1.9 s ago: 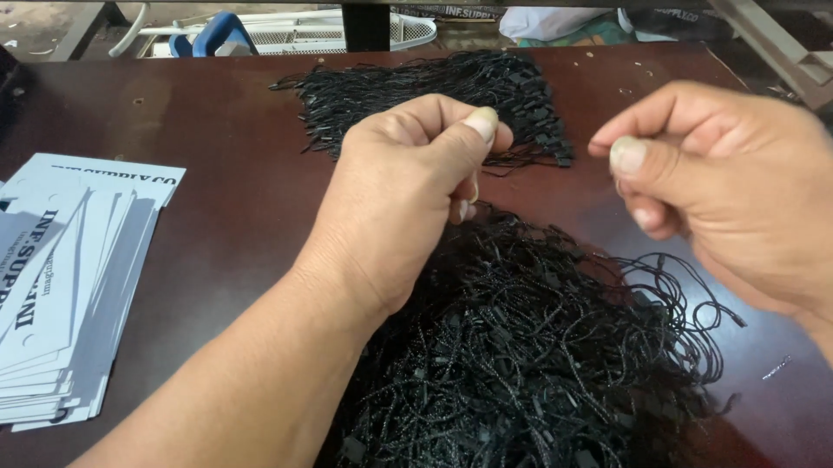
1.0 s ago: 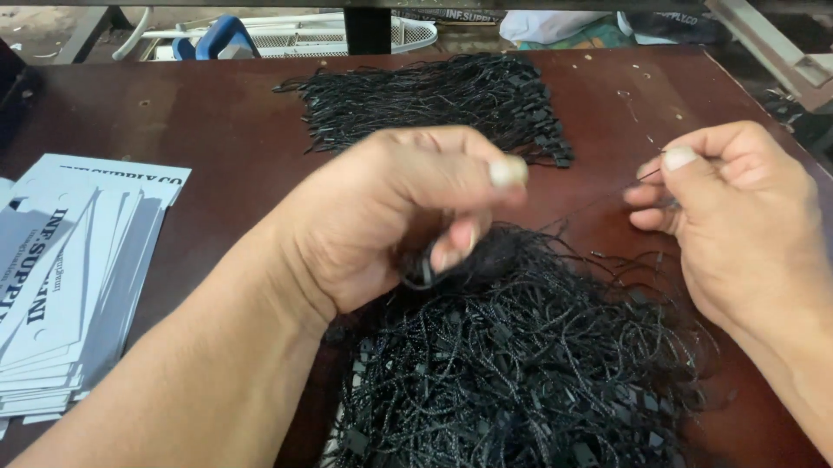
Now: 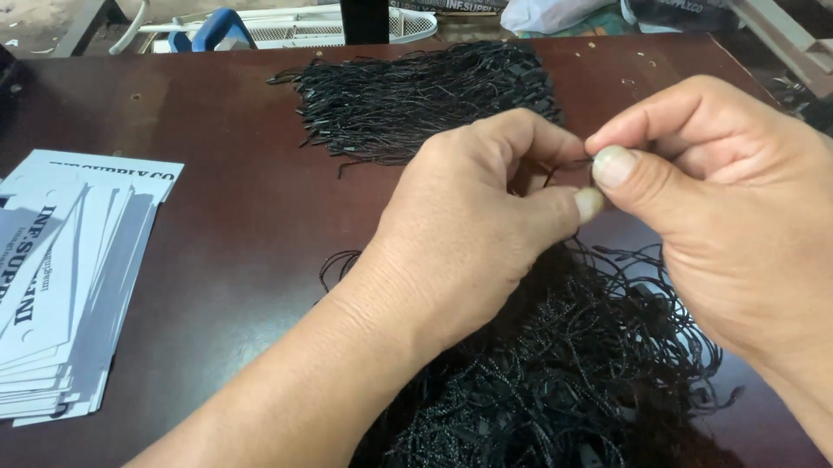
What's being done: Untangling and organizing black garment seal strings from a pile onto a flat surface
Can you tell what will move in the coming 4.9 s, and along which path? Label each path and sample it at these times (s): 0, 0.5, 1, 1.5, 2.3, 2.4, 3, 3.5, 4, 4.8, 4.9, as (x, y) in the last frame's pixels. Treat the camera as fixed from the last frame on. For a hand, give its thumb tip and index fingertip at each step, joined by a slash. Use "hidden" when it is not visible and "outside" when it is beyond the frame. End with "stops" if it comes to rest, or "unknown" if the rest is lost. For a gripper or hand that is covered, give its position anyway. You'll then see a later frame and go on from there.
black seal string: (579, 162) (582, 178) (543, 172) (563, 167) (590, 129) (607, 114) (569, 145) (547, 99) (475, 115) (565, 82) (594, 88)
left hand: (597, 197)/(591, 182) (591, 169)/(566, 209) (530, 129)/(527, 170) (557, 148)/(551, 189) (544, 139)/(509, 185) (519, 122)/(479, 169) (562, 129)/(537, 177) (444, 89)/(434, 139) (339, 79)/(348, 120) (553, 18)/(578, 94) outside/(581, 48)
right hand: (592, 160)/(605, 138) (568, 168)/(587, 149) (601, 171)/(567, 176) (546, 174)/(534, 155) (619, 108)/(612, 103) (645, 95)/(632, 92) (596, 186)/(571, 96) (644, 107)/(625, 105) (620, 143)/(588, 138) (597, 181)/(600, 43) (553, 177)/(525, 110)

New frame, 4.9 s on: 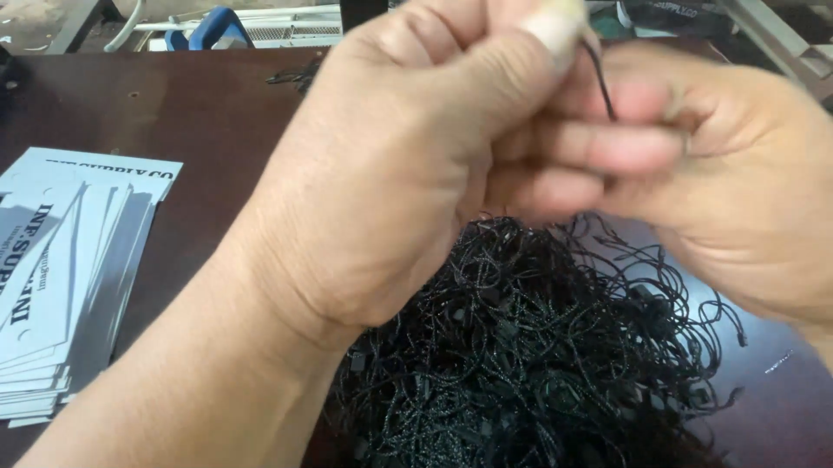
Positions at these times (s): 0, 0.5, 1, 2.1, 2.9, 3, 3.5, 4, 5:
black seal string: (603, 88) (391, 53) hidden (456, 138) (472, 102) (493, 122) (475, 136) (477, 131) (545, 118)
left hand: outside/(594, 47) (325, 16)/(344, 40) outside (411, 110)/(433, 117) (422, 74)/(474, 94) (394, 84)/(431, 100) (355, 97)/(358, 138) (341, 121)/(360, 127) (583, 138)/(562, 116)
right hand: (559, 176)/(531, 110) (644, 154)/(601, 137) (672, 200)/(637, 200) (532, 161)/(503, 153) (487, 168)/(455, 152) (523, 141)/(509, 140) (604, 166)/(580, 172) (618, 147)/(582, 130) (533, 89)/(513, 71)

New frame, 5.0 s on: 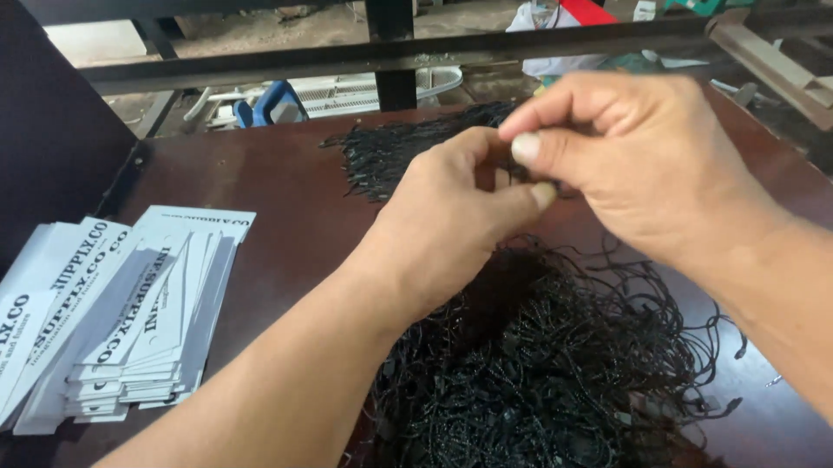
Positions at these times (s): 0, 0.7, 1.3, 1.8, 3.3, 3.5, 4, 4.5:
black seal string: (527, 172) (475, 176) (461, 161) (463, 154) hidden hidden hidden hidden
left hand: (553, 187)/(544, 168) (366, 183)/(377, 201) (357, 169)/(368, 174) (366, 165)/(373, 172) (469, 256)/(466, 247) (470, 264)/(470, 260) (464, 263)/(463, 253) (461, 259)/(460, 253)
right hand: (516, 151)/(498, 139) (573, 156)/(575, 151) (558, 144)/(558, 149) (556, 138)/(554, 140) (562, 239)/(540, 222) (550, 246)/(511, 226) (556, 242)/(541, 242) (572, 233)/(561, 223)

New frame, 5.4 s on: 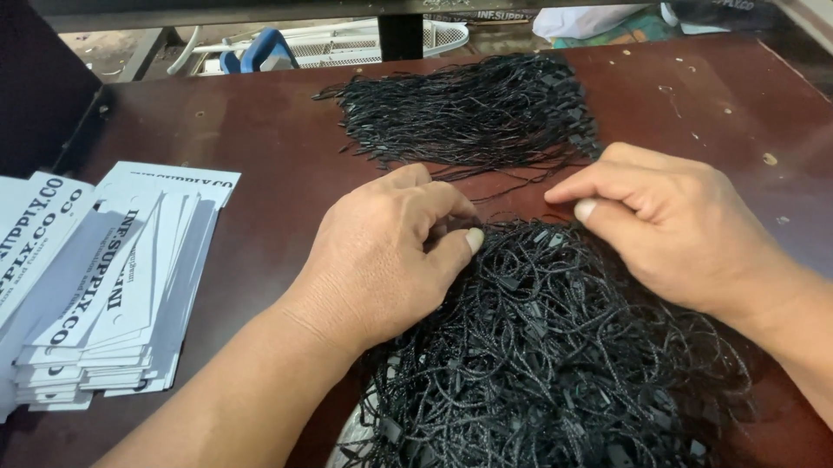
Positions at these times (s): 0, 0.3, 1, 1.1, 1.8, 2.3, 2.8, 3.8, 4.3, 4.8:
black seal string: hidden (563, 219) (600, 209) (600, 198) (579, 149) (521, 139) (481, 108) (477, 105) hidden hidden
left hand: (472, 232)/(470, 223) (471, 232)/(470, 221) (466, 215)/(468, 212) (468, 203)/(477, 190) (595, 180)/(569, 204) (386, 160)/(398, 197) (371, 121)/(361, 143) (352, 111)/(356, 117) (431, 221)/(461, 217) (427, 239)/(453, 216)
right hand: (586, 205)/(553, 202) (578, 215)/(575, 222) (606, 188)/(599, 182) (604, 187)/(605, 185) (583, 121)/(582, 96) (652, 109)/(645, 98) (585, 83)/(594, 101) (598, 94)/(589, 97) (589, 207)/(563, 212) (599, 237)/(576, 242)

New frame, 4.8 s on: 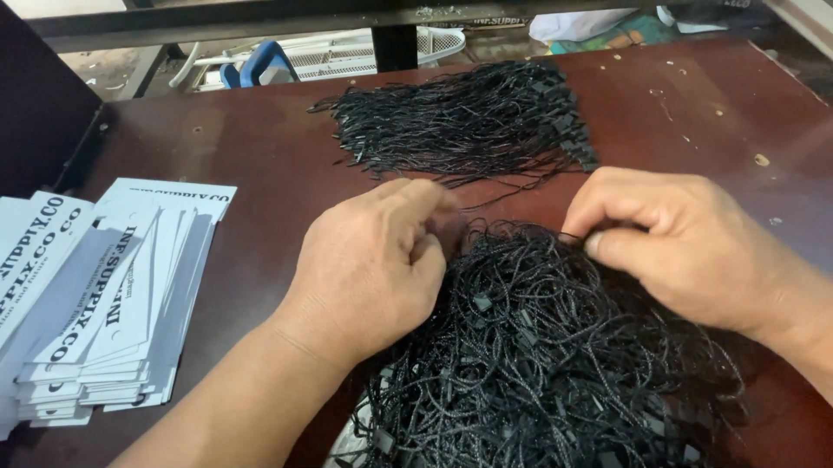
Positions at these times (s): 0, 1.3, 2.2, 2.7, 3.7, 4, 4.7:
left hand: (420, 247)/(446, 224) (417, 217)/(416, 231) (414, 240)/(417, 226) (390, 218)/(395, 231) (308, 171)/(308, 128) (390, 205)/(423, 174) (395, 203)/(400, 214)
right hand: (593, 242)/(570, 247) (576, 196)/(545, 199) (567, 224)/(535, 228) (520, 207)/(469, 181) (580, 254)/(530, 254) (589, 214)/(547, 207) (581, 186)/(552, 153)

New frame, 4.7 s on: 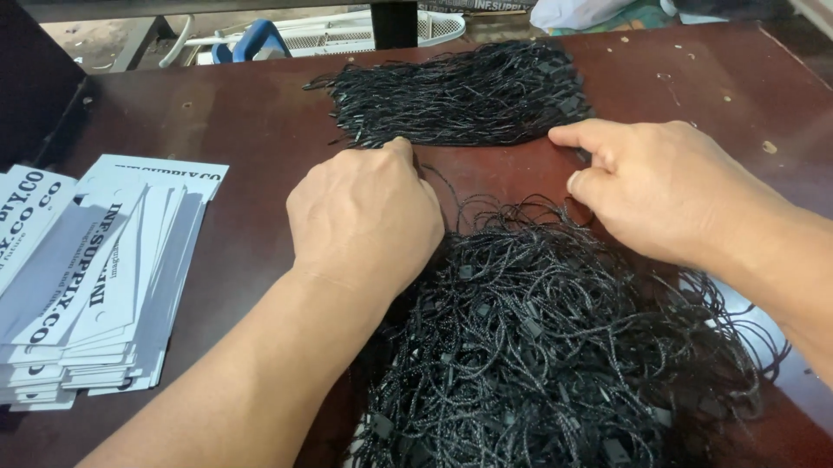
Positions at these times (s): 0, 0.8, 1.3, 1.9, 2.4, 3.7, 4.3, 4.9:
tangled pile of black seal strings: (549, 348) (549, 348) (549, 348) (541, 344) (541, 339) (534, 340) (546, 337) (542, 356)
left hand: (393, 186)/(398, 198) (421, 218)/(467, 165) (427, 211)/(447, 208) (516, 271)/(469, 237) (493, 246)/(459, 238) (470, 221)/(479, 221) (520, 241)/(499, 247) (522, 188)/(504, 238)
right hand: (585, 171)/(555, 138) (597, 214)/(583, 222) (578, 239)/(568, 227) (580, 230)/(572, 222) (571, 244)/(544, 223) (593, 218)/(586, 217) (591, 218)/(583, 213) (537, 240)/(533, 207)

